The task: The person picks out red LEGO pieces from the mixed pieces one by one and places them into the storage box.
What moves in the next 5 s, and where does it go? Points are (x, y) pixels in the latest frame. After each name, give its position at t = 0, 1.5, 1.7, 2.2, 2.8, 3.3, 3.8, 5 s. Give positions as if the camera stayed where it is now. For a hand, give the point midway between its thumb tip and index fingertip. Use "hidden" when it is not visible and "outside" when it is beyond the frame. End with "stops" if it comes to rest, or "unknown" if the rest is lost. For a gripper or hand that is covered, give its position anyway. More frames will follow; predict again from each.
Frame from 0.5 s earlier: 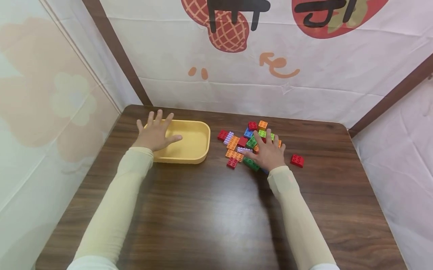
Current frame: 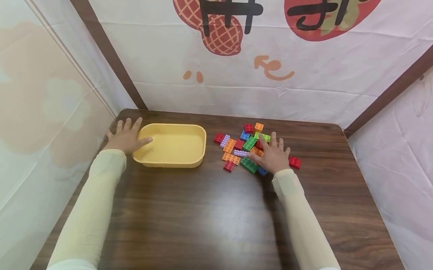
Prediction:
yellow plastic storage box: (170, 146) (170, 146) (171, 146) (174, 147) (183, 150) (186, 153) (190, 153) (190, 156)
red rectangular LEGO brick: (295, 162) (294, 162) (294, 161) (285, 151) (256, 140) (234, 133) (215, 128) (177, 134)
left hand: (138, 127) (135, 130) (135, 131) (139, 131) (147, 133) (150, 135) (153, 137) (153, 139)

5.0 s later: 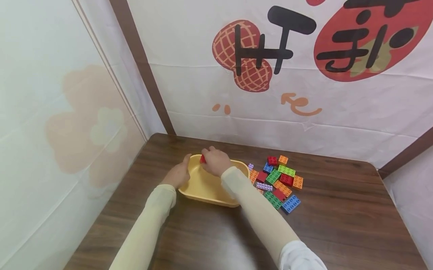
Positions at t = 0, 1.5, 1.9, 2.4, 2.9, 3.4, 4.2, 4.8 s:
red rectangular LEGO brick: (204, 159) (196, 171) (200, 170) stops
right hand: (196, 160) (190, 168) (192, 164) (207, 155) (236, 154) (270, 170) (274, 178) (273, 176)

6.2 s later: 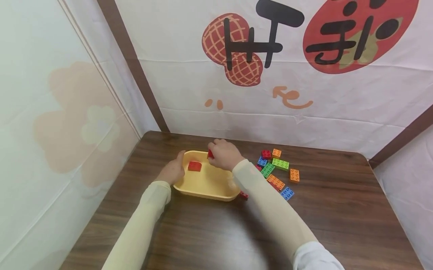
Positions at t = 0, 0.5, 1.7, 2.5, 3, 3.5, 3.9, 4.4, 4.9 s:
red rectangular LEGO brick: (211, 154) (198, 161) (192, 173) stops
right hand: (202, 156) (190, 163) (183, 173) (182, 171) (183, 167) (192, 158) (208, 156) (234, 157) (250, 163)

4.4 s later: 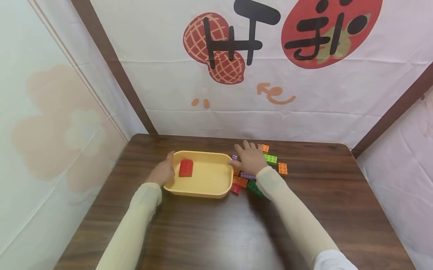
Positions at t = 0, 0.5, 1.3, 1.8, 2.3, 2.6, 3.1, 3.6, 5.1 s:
red rectangular LEGO brick: hidden hidden hidden (229, 156) hidden hidden hidden (235, 150) (182, 166)
right hand: (222, 154) (239, 160) (245, 163) (235, 160) (219, 161) (216, 161) (218, 161) (225, 149) (173, 167)

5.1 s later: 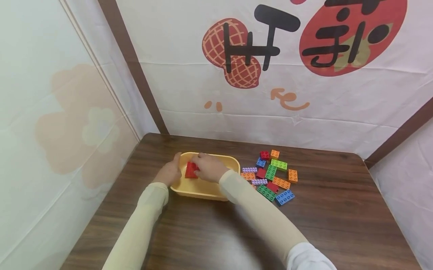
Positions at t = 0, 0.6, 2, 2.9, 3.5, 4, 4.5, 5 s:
red rectangular LEGO brick: (194, 167) (189, 181) stops
small square red LEGO brick: (265, 155) (265, 155) (265, 155) (265, 155) (265, 155) (265, 155) (263, 157) (254, 150)
right hand: (184, 168) (181, 183) (178, 172) (204, 157) (233, 153) (253, 155) (253, 154) (243, 150)

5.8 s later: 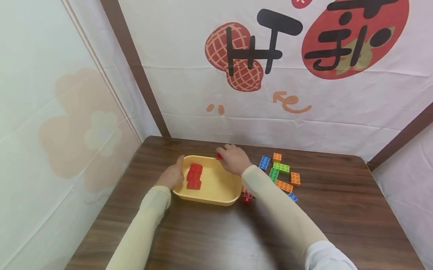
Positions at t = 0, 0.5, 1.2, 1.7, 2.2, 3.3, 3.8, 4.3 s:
small square red LEGO brick: (220, 156) (207, 162) (207, 170) (207, 174) (207, 174) (211, 172) stops
right hand: (210, 157) (196, 164) (197, 172) (199, 172) (201, 170) (203, 165) (215, 158) (238, 158)

